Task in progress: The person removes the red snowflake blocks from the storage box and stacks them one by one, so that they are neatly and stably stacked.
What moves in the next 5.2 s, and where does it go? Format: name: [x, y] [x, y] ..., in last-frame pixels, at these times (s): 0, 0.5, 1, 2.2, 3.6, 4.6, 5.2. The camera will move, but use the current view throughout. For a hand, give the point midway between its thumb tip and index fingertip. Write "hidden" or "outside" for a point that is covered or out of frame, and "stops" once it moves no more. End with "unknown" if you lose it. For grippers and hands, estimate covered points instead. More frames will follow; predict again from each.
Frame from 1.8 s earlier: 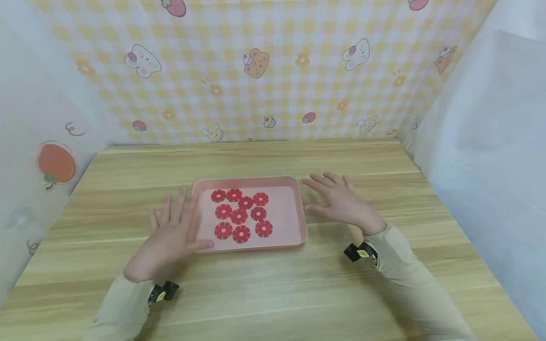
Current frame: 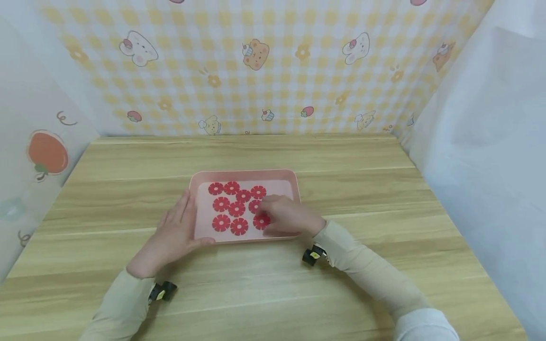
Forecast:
red snowflake block: [261, 221] [261, 222] [270, 213] [315, 188] stops
right hand: [256, 227] [254, 227] [263, 216] [310, 190] [309, 191] [265, 179] [251, 193]

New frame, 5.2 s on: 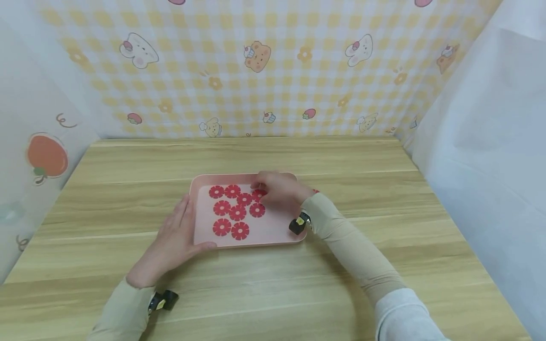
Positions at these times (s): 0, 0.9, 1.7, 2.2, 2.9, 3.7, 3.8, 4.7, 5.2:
red snowflake block: [258, 195] [260, 197] [261, 196] [271, 188] [303, 182] [316, 194] stops
right hand: [252, 196] [255, 201] [256, 202] [264, 192] [298, 185] [311, 197] [312, 197] [305, 191] [277, 182]

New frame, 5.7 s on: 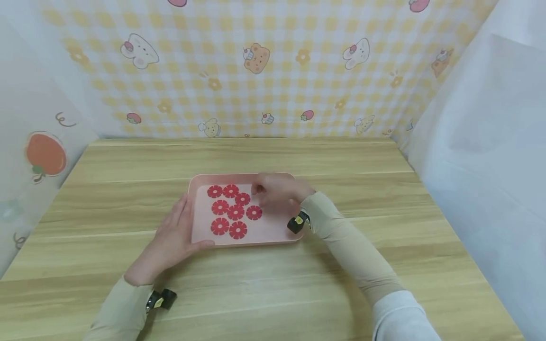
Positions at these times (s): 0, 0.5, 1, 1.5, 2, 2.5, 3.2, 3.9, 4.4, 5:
red snowflake block: [254, 213] [254, 213] [255, 204] [255, 203] [259, 196] [276, 188] [309, 189] [313, 194] stops
right hand: [252, 201] [250, 213] [252, 206] [249, 208] [252, 203] [271, 190] [304, 191] [308, 197] [307, 192] [286, 179]

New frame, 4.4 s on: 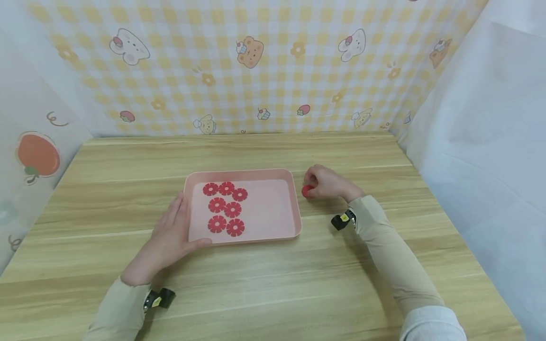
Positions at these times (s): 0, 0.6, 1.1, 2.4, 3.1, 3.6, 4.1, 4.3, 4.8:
red snowflake block: [240, 194] [240, 194] [240, 194] [239, 196] [247, 187] [270, 180] [296, 176] [303, 178] [310, 189]
right hand: [304, 189] [282, 176] [253, 183] [235, 200] [242, 192] [265, 182] [291, 179] [300, 181] [306, 191]

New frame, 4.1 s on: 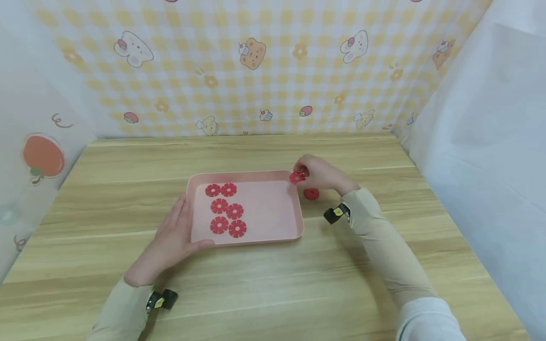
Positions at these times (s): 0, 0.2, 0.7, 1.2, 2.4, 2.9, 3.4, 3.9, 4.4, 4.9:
red snowflake block: [298, 177] [305, 179] [312, 190] [311, 192] hidden [312, 192] stops
red snowflake block: [235, 211] [235, 211] [235, 211] [235, 211] [235, 211] [235, 211] [235, 210] [243, 202] [242, 202] [246, 196]
right hand: [293, 180] [302, 182] [308, 192] [309, 193] [256, 187] [236, 205] [238, 212] [241, 205] stops

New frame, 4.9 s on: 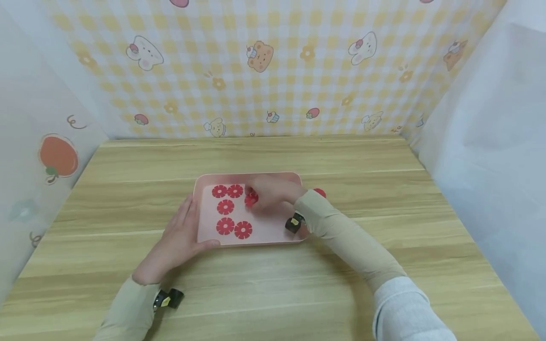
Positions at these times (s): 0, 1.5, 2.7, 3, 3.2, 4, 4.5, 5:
red snowflake block: [252, 198] [318, 191] stops
red snowflake block: [243, 230] [243, 230] [243, 230] [243, 230] [243, 230] [243, 230] [243, 224] [249, 213]
right hand: [246, 206] [313, 195] [299, 186] [271, 188] [258, 196] [234, 230] [240, 223] [243, 214]

